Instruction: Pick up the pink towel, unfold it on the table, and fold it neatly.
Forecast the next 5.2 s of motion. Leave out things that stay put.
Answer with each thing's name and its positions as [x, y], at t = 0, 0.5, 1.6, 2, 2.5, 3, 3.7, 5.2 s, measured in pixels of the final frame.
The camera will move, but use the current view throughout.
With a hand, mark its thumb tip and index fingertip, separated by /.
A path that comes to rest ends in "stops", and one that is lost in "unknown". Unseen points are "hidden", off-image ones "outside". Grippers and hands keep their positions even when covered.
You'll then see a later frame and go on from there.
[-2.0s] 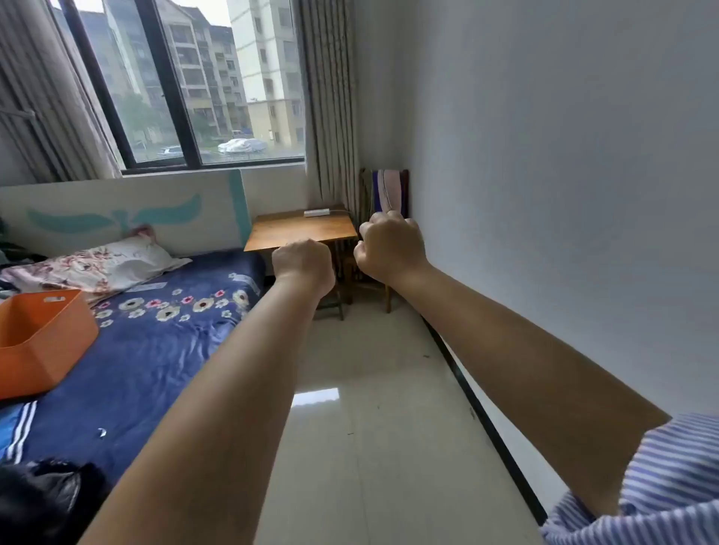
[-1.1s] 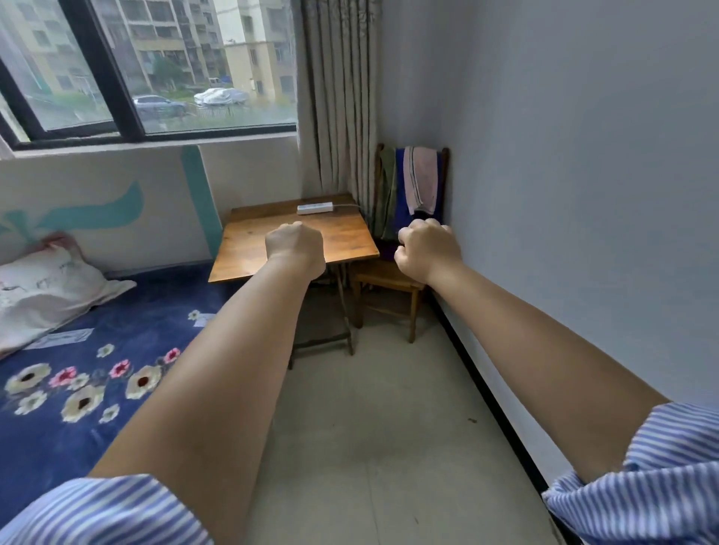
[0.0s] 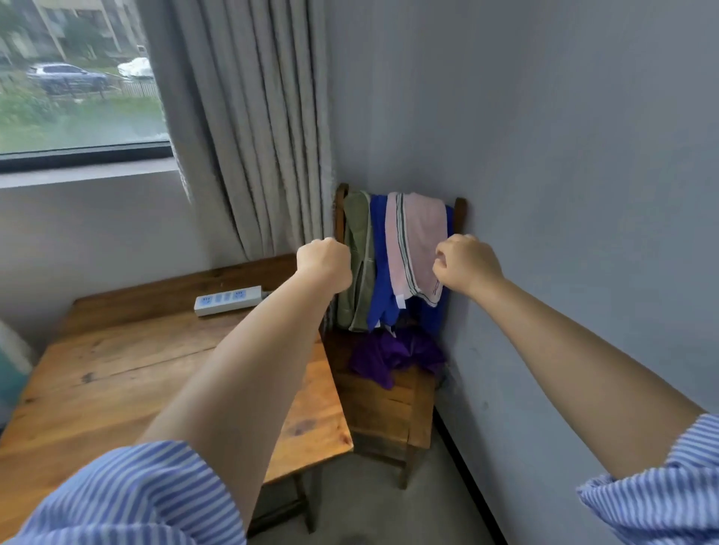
pink towel with striped edges: [415, 245] [415, 245] [414, 223] [390, 187] [245, 262] [149, 319] [125, 357] [149, 413]
left hand: [334, 263]/[333, 261] [380, 219]/[374, 225] [389, 172]/[389, 182] [346, 141]/[351, 146] [147, 198]/[152, 210] [7, 264]/[16, 278] [44, 390]/[33, 395] [6, 477]/[18, 474]
right hand: [443, 255]/[444, 253] [442, 209]/[439, 213] [438, 186]/[437, 192] [408, 148]/[407, 154] [267, 184]/[265, 189] [148, 224]/[152, 231] [124, 351]/[129, 356] [170, 389]/[178, 387]

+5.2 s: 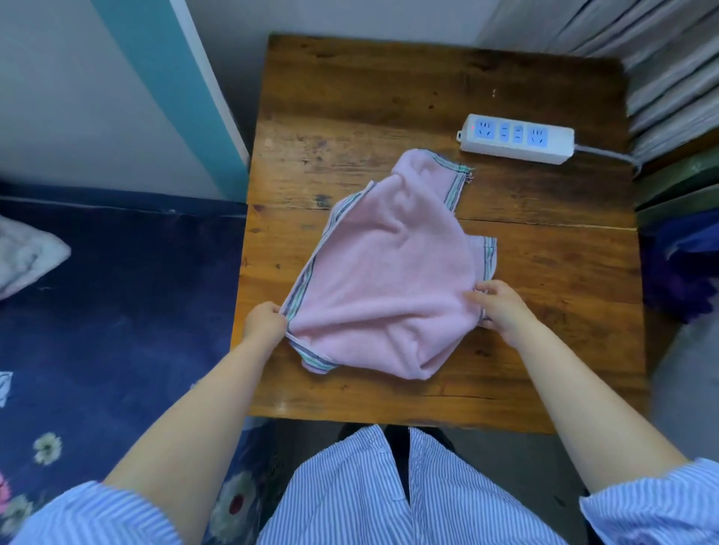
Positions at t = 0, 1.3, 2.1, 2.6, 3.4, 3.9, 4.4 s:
pink towel with striped edges: [388, 275] outside [364, 260] [369, 305] [369, 294] [375, 273] [376, 271]
left hand: [273, 319]/[283, 319] outside [252, 349]/[258, 355] [265, 403]/[262, 411] [276, 218]/[279, 219] [283, 184]/[291, 188] [298, 198]/[300, 196]
right hand: [457, 291]/[465, 290] outside [480, 325]/[476, 330] [484, 393]/[487, 377] [449, 218]/[441, 213] [445, 170]/[438, 178] [441, 176]/[433, 179]

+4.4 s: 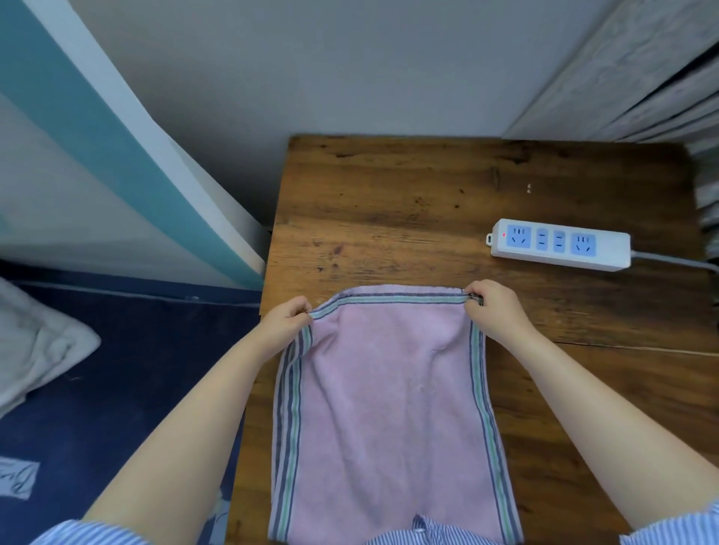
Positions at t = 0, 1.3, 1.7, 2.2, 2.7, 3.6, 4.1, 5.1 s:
pink towel with striped edges: [391, 410] [386, 413] [384, 418] [386, 464] [402, 361] [471, 380] [455, 385] [373, 343]
left hand: [309, 317]/[309, 322] [295, 307]/[292, 309] [277, 314]/[274, 306] [254, 353]/[240, 350] outside [54, 288]/[124, 236] [165, 300]/[184, 333] [226, 412]/[238, 404]
right hand: [466, 296]/[459, 294] [461, 303]/[455, 303] [467, 307]/[472, 311] [524, 364]/[520, 353] outside outside outside [529, 408]/[522, 388]

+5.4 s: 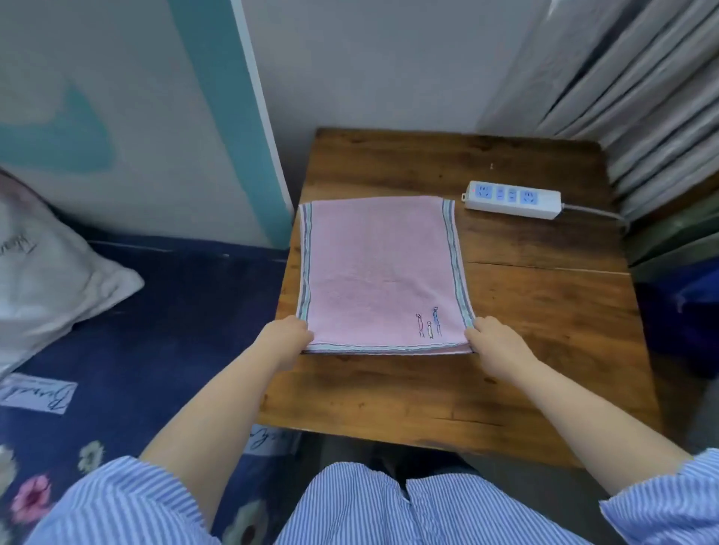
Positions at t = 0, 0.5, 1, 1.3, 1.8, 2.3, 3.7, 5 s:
pink towel with striped edges: [381, 273] [379, 291] [380, 293] [380, 293] [380, 293] [381, 292] [380, 332] [382, 339]
left hand: [287, 338]/[299, 338] [290, 364]/[298, 364] [350, 276]/[333, 255] [345, 255]/[327, 237] [330, 224]/[324, 213] [318, 219]/[318, 222] [284, 366]/[292, 364] [358, 316]/[355, 288]
right hand: [485, 342]/[472, 335] [476, 392]/[470, 380] [395, 285]/[400, 266] [434, 248]/[446, 234] [415, 216]/[416, 203] [443, 218]/[441, 219] [490, 378]/[482, 375] [374, 326]/[377, 320]

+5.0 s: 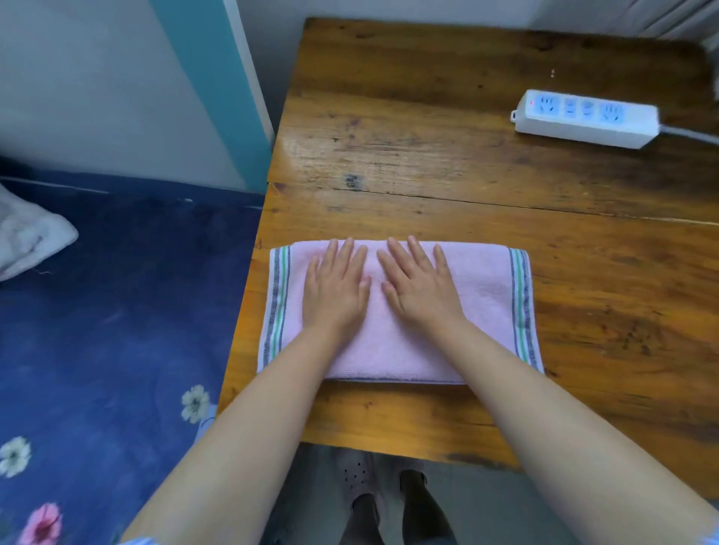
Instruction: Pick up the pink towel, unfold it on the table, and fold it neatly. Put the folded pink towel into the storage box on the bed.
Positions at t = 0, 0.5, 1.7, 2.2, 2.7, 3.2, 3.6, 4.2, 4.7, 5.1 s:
pink towel with striped edges: [395, 311] [395, 311] [397, 310] [344, 287] [328, 300] [329, 303] [329, 303] [328, 294] [288, 398] outside
left hand: [367, 277]/[361, 239] [300, 269]/[283, 236] [395, 293]/[372, 260] [242, 328]/[255, 320] [231, 320]/[246, 323] [296, 344]/[281, 346] [291, 362]/[275, 303] [315, 397]/[287, 357] [226, 508]/[223, 464] outside
right hand: [387, 292]/[389, 285] [501, 269]/[514, 238] [467, 294]/[466, 290] [288, 305]/[281, 304] [294, 299]/[282, 296] [314, 275]/[303, 251] [387, 284]/[367, 258] [387, 349]/[346, 343] [339, 394]/[297, 398] outside

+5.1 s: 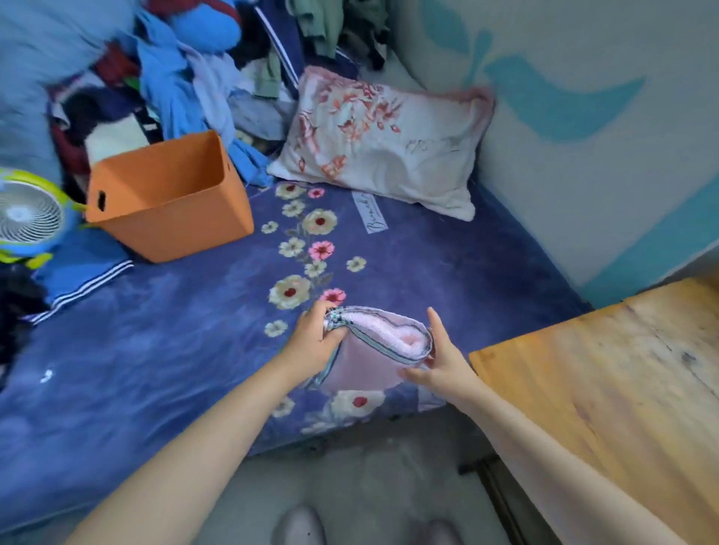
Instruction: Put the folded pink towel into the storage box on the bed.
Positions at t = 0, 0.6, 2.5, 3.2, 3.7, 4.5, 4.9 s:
pink towel with striped edges: [371, 348] [47, 307] [171, 219] [162, 211] stops
left hand: [343, 321]/[338, 303] outside [150, 216]/[147, 219] [170, 223]/[160, 214] [154, 206]/[157, 201] [33, 96]/[44, 88] [85, 108]/[121, 96]
right hand: [399, 374]/[422, 309] [75, 277]/[77, 257] [188, 208]/[202, 209] [174, 219]/[179, 211] [165, 195]/[167, 189] [72, 74]/[78, 72] [116, 111]/[140, 84]

